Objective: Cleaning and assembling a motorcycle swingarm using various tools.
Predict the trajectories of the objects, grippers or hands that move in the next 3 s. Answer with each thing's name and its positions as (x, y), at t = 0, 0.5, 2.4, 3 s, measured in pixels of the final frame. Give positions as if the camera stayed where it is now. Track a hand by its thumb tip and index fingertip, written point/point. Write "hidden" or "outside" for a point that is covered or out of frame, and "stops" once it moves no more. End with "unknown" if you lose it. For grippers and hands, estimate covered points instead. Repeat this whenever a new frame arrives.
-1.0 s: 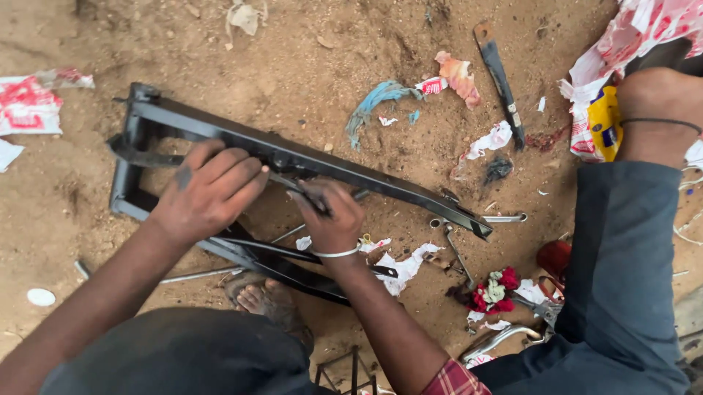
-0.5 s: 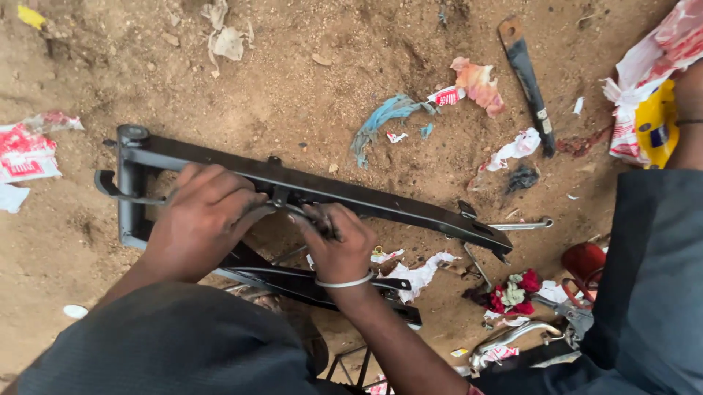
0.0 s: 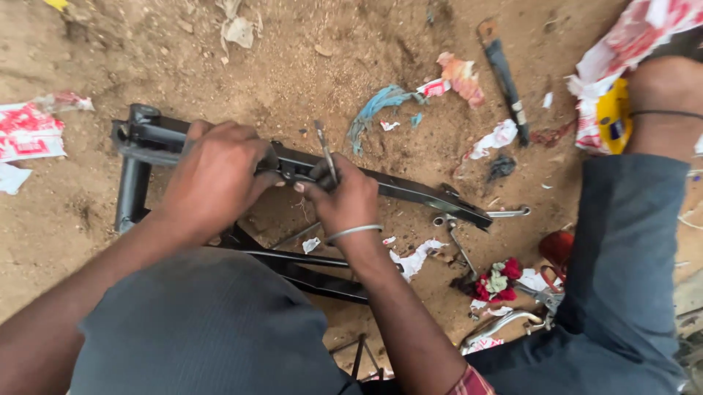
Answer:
black rubber chain slider: (181, 157) (198, 124) hidden (236, 121)
green-handled screwdriver: (328, 162) (327, 167) (454, 344) (412, 321)
T-handle socket wrench: (199, 273) (199, 273) (199, 273) (157, 283)
right hand: (301, 184)/(318, 174) (296, 190)/(320, 175) (447, 314)/(453, 288) (416, 286)/(425, 266)

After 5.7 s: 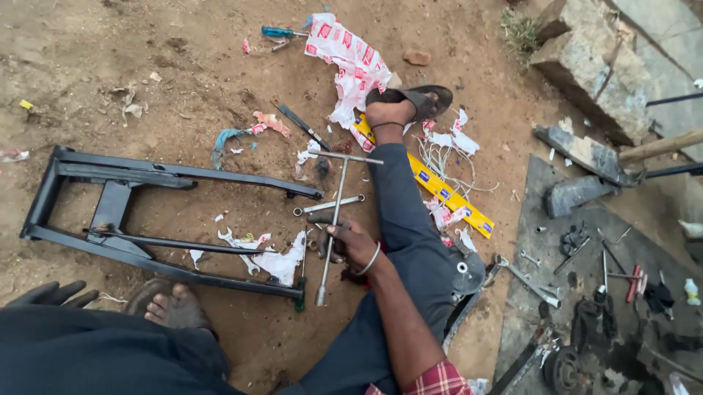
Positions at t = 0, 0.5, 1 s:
T-handle socket wrench: (334, 223) (322, 224) (306, 238)
right hand: (330, 227)/(313, 222) (314, 239)/(304, 235) (353, 224)/(357, 200)

